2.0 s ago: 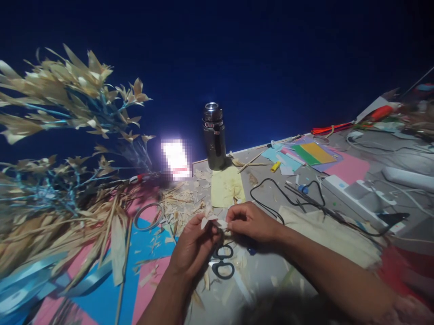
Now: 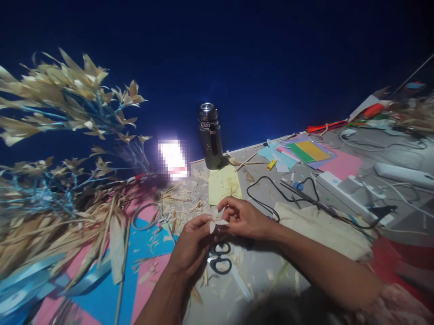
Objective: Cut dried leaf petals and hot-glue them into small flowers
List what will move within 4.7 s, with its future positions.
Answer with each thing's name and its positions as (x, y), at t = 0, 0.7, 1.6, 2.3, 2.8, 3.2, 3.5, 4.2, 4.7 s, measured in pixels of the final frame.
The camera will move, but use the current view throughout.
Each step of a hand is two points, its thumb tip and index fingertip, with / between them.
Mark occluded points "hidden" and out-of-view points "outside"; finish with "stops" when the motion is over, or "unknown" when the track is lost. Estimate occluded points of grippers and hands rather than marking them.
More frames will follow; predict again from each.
small dried-leaf flower: (218, 221) (205, 214) (210, 217) (210, 217) (211, 218) (210, 217) (211, 218) (210, 218) (206, 214)
blue hot glue gun: hidden (242, 228) (242, 235) (244, 235) (244, 233) (246, 233) (243, 233) (249, 228) (251, 213)
left hand: (219, 225)/(214, 221) (202, 211)/(198, 212) (210, 214)/(206, 215) (211, 215)/(207, 216) (211, 215)/(207, 216) (208, 214)/(205, 214) (210, 215)/(207, 216) (207, 214)/(205, 215) (203, 214)/(201, 213)
right hand: (217, 231)/(218, 215) (260, 232)/(245, 225) (238, 253)/(243, 239) (242, 255)/(249, 242) (242, 254)/(252, 240) (242, 252)/(253, 240) (241, 252)/(251, 240) (244, 246)/(250, 238) (255, 229)/(242, 226)

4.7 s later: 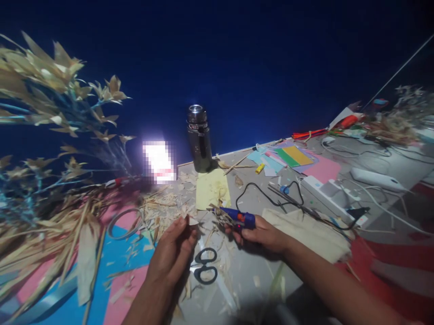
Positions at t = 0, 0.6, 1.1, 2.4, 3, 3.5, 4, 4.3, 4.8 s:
small dried-leaf flower: (192, 220) (181, 252) (187, 247) (184, 254) (232, 276) (270, 293) (167, 240) (238, 253) (251, 259)
blue hot glue gun: (238, 218) (229, 244) (229, 243) (229, 243) (229, 243) (229, 243) (238, 211) (229, 207) (221, 213)
long thin wooden stick: (237, 163) (237, 163) (237, 163) (259, 135) (258, 217) (282, 209) (250, 202) (244, 211) (255, 201)
left hand: (189, 220)/(187, 219) (189, 235)/(177, 250) (201, 238)/(189, 245) (191, 245)/(188, 254) (262, 300)/(270, 314) (255, 281)/(259, 291) (179, 226)/(173, 233) (237, 248)/(232, 258) (236, 259)/(249, 264)
right hand: (241, 235)/(229, 232) (235, 260)/(231, 244) (305, 155)/(305, 160) (255, 143)/(251, 144) (238, 241)/(236, 243) (256, 218)/(251, 222) (244, 230)/(253, 229) (231, 234)/(234, 238) (239, 215)/(236, 228)

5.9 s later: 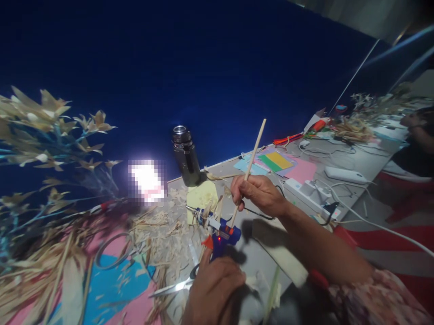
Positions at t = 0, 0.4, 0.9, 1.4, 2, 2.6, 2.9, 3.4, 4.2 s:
small dried-leaf flower: (252, 282) (254, 284) (248, 279) (237, 270) (243, 275) (252, 278) (252, 274) hidden hidden
blue hot glue gun: (222, 235) (224, 238) (224, 241) (213, 236) (210, 237) (215, 239) (219, 238) (220, 239) (214, 240)
long thin wooden stick: (248, 172) (244, 176) (246, 179) (299, 216) (299, 275) (310, 264) (298, 255) (285, 246) (283, 249)
left hand: (232, 287)/(241, 280) (237, 292)/(246, 285) (230, 286)/(242, 280) (221, 273)/(232, 277) (224, 288)/(235, 274) (237, 291)/(245, 282) (238, 283)/(248, 286) (240, 276)/(244, 283) (236, 277)/(241, 279)
right hand: (240, 184)/(236, 202) (236, 189)/(236, 208) (239, 197)/(237, 213) (268, 220)/(253, 229) (255, 258)/(247, 253) (259, 246)/(251, 247) (261, 244)/(255, 244) stops

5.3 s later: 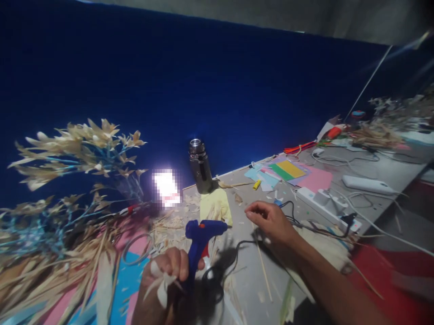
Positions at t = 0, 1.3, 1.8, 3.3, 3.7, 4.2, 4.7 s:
small dried-leaf flower: (163, 281) (174, 305) hidden (206, 238) (217, 240) (214, 238) (219, 244)
blue hot glue gun: (201, 234) (207, 238) (237, 241) (258, 228) (247, 227) (244, 227) (241, 228)
left hand: (161, 274)/(159, 280) (173, 293)/(179, 301) (255, 299)/(262, 302) (208, 238)/(202, 238) (218, 240)/(212, 241) (210, 247)/(205, 247) (213, 246)/(209, 247)
right hand: (247, 213)/(245, 214) (249, 237)/(243, 235) (236, 264)/(225, 256) (237, 245)/(238, 238) (226, 244)/(231, 239) (225, 242)/(233, 233) (223, 244)/(230, 235)

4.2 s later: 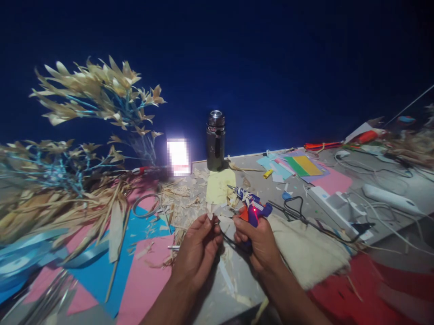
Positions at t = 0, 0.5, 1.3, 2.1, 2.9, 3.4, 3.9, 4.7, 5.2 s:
small dried-leaf flower: (221, 212) (225, 219) (212, 219) stops
blue hot glue gun: (254, 209) (250, 210) hidden (253, 245) (254, 246) (255, 246) (255, 246) (258, 247) (252, 245)

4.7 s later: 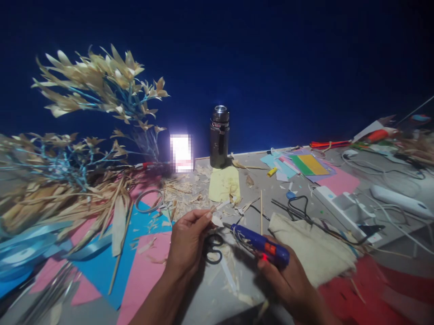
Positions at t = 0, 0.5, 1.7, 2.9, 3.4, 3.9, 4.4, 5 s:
small dried-leaf flower: (216, 219) (216, 219) (216, 219) (215, 220) (215, 220) (198, 213) (204, 214) (228, 225)
blue hot glue gun: (262, 246) (255, 244) (252, 243) (254, 245) (250, 244) (253, 237) (232, 227) hidden
left hand: (214, 213)/(211, 215) (216, 213)/(213, 215) (217, 215)/(212, 216) (215, 214)/(211, 216) (214, 214)/(210, 216) (198, 209)/(190, 209) (205, 211)/(199, 211) (223, 224)/(217, 222)
right hand: (257, 259)/(254, 263) (253, 257)/(258, 264) (252, 257)/(258, 265) (251, 254)/(254, 263) (249, 256)/(254, 263) (251, 246)/(255, 246) (246, 240)/(238, 230) (226, 235)/(227, 233)

